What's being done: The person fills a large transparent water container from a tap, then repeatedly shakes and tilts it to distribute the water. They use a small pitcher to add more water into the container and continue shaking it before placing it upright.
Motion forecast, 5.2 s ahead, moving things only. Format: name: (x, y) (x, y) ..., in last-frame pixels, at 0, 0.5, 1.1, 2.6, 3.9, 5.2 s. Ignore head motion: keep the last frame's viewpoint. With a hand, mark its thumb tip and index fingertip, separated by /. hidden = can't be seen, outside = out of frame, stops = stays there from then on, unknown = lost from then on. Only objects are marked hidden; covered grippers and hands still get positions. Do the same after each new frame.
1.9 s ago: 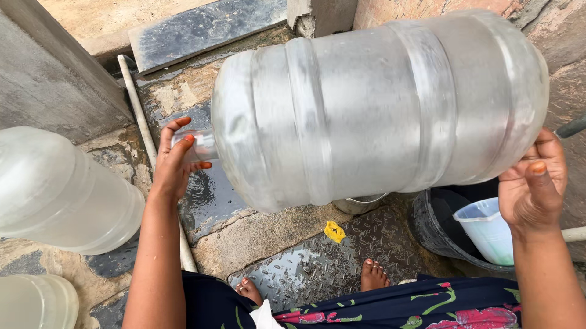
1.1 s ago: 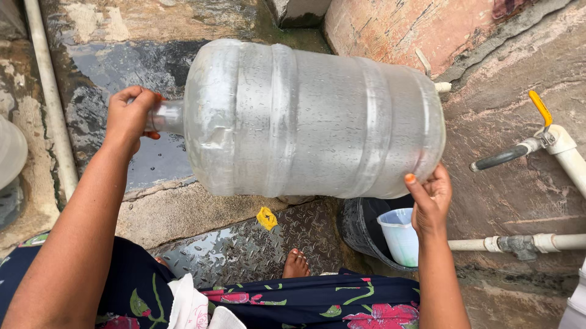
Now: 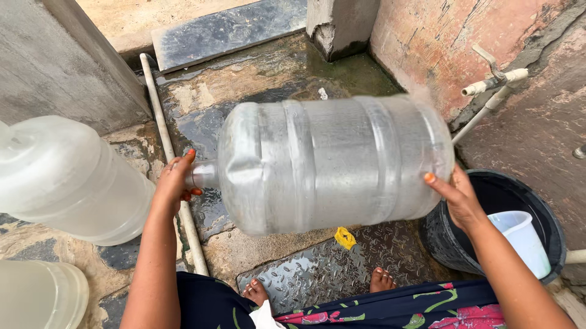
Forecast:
large transparent plastic water jug: (331, 164) (349, 140) (349, 177) (341, 182) (341, 182) (364, 132)
left hand: (193, 152)/(197, 163) (175, 148)/(180, 144) (219, 168)/(223, 168) (216, 167)/(218, 172) (215, 168)/(217, 173) (184, 150)/(190, 144)
right hand: (429, 182)/(434, 155) (477, 184)/(476, 144) (439, 177)/(445, 159) (437, 171)/(432, 177) (431, 167)/(432, 178) (512, 171)/(510, 142)

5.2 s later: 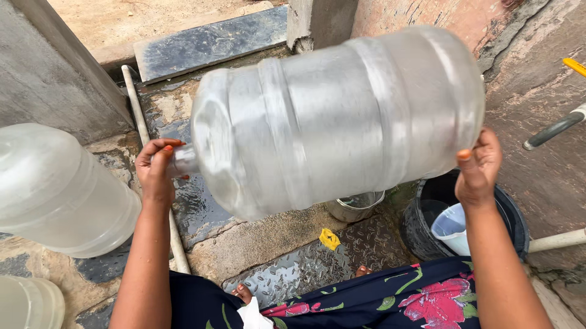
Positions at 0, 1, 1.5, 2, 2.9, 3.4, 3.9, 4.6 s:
large transparent plastic water jug: (334, 124) (318, 121) (310, 150) (328, 164) (332, 160) (324, 163) (331, 166) (330, 159)
left hand: (167, 146)/(172, 141) (168, 149)/(165, 140) (170, 150)/(170, 154) (186, 160)/(191, 165) (188, 164)/(194, 162) (184, 162)/(193, 162) (193, 167)/(200, 166) (189, 156)/(194, 158)
right hand: (462, 154)/(461, 131) (425, 153)/(423, 132) (402, 169)/(409, 148) (417, 172)/(425, 148) (427, 154)/(426, 138) (430, 146)/(417, 144) (433, 143)/(423, 142) (430, 154)/(424, 146)

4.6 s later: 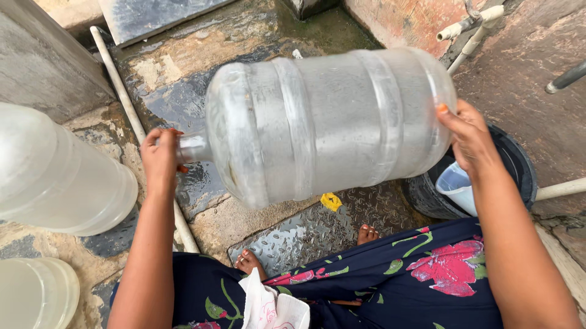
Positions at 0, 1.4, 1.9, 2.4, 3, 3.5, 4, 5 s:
large transparent plastic water jug: (328, 124) (321, 141) (322, 130) (326, 137) (335, 146) (337, 127) (341, 90) (338, 109)
left hand: (171, 133)/(177, 135) (183, 149)/(191, 150) (177, 144)/(186, 142) (183, 146)/(190, 148) (197, 152)/(203, 154) (179, 138)/(201, 159) (139, 124)/(153, 120) (172, 138)/(168, 125)
right hand: (441, 110)/(433, 102) (427, 124)/(432, 118) (430, 119)/(433, 115) (434, 117)/(436, 122) (425, 116)/(441, 129) (446, 112)/(440, 99) (523, 118)/(478, 88) (500, 117)/(466, 89)

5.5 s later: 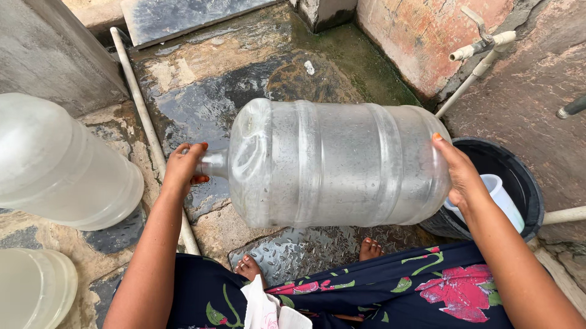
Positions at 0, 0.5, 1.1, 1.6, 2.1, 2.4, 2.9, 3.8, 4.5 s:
large transparent plastic water jug: (335, 164) (335, 169) (337, 170) (337, 166) (335, 171) (346, 124) (344, 156) (346, 157) (323, 163)
left hand: (204, 147)/(204, 151) (208, 149)/(199, 151) (209, 151)/(197, 154) (206, 146)/(202, 152) (209, 151)/(206, 161) (181, 131)/(180, 127) (206, 157)/(211, 162) (207, 152)/(210, 154) (182, 151)/(192, 161)
right hand: (438, 140)/(426, 145) (429, 145)/(421, 148) (428, 145)/(424, 151) (429, 147)/(426, 148) (427, 147)/(426, 153) (500, 140)/(483, 132) (428, 151)/(442, 135) (444, 143)/(444, 137) (411, 165)/(413, 153)

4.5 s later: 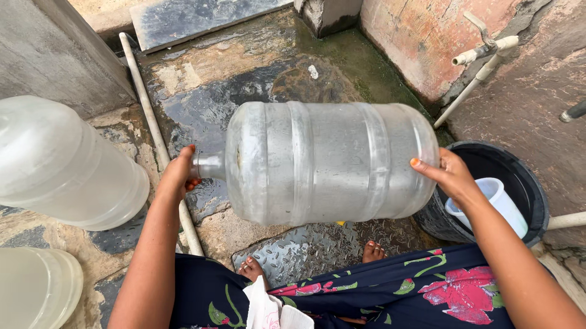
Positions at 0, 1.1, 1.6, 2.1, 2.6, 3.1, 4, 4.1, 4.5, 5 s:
large transparent plastic water jug: (328, 163) (347, 105) (320, 151) (242, 164) (230, 190) (243, 195) (288, 159) (291, 152) (305, 103) (300, 127)
left hand: (191, 148)/(200, 158) (160, 126)/(174, 131) (183, 139)/(185, 145) (152, 127)/(140, 117) (264, 135)/(235, 127) (141, 142)/(140, 131) (190, 130)/(187, 127) (197, 129)/(181, 120) (206, 128)/(175, 80) (217, 121)/(193, 101)
right hand: (415, 165)/(417, 154) (471, 146)/(482, 112) (406, 167)/(408, 152) (355, 209)/(352, 192) (289, 189)/(295, 138) (194, 170)/(212, 133) (422, 143)/(408, 170) (422, 143)/(409, 164) (458, 129)/(435, 129) (434, 137)/(415, 147)

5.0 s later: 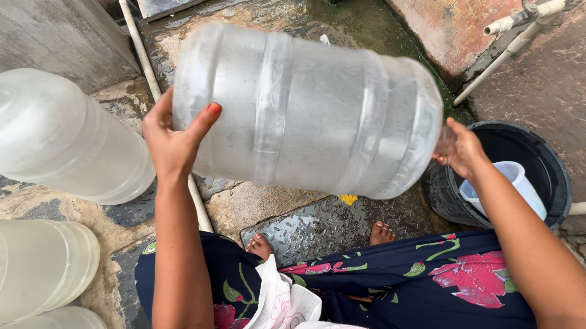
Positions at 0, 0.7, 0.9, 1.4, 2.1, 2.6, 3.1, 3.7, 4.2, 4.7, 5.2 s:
large transparent plastic water jug: (309, 111) (309, 129) (308, 80) (310, 134) (323, 133) (328, 93) (319, 144) (323, 132) (332, 89) (321, 148) (321, 94)
left hand: (217, 109)/(191, 85) (217, 111)/(199, 97) (132, 135)/(144, 84) (221, 114)/(208, 111) (237, 114)/(219, 113) (115, 133)/(153, 91) (234, 117)/(212, 119) (213, 105)/(212, 119) (154, 132)/(169, 98) (234, 123)/(211, 128) (187, 129)/(175, 89)
right hand: (452, 121)/(430, 131) (442, 129)/(425, 147) (489, 97)/(465, 89) (438, 127)/(428, 137) (457, 126)/(439, 144) (522, 94)/(491, 79) (447, 132)/(435, 148) (458, 122)/(440, 140) (522, 103)/(495, 95) (454, 126)/(439, 142) (483, 95)/(458, 95)

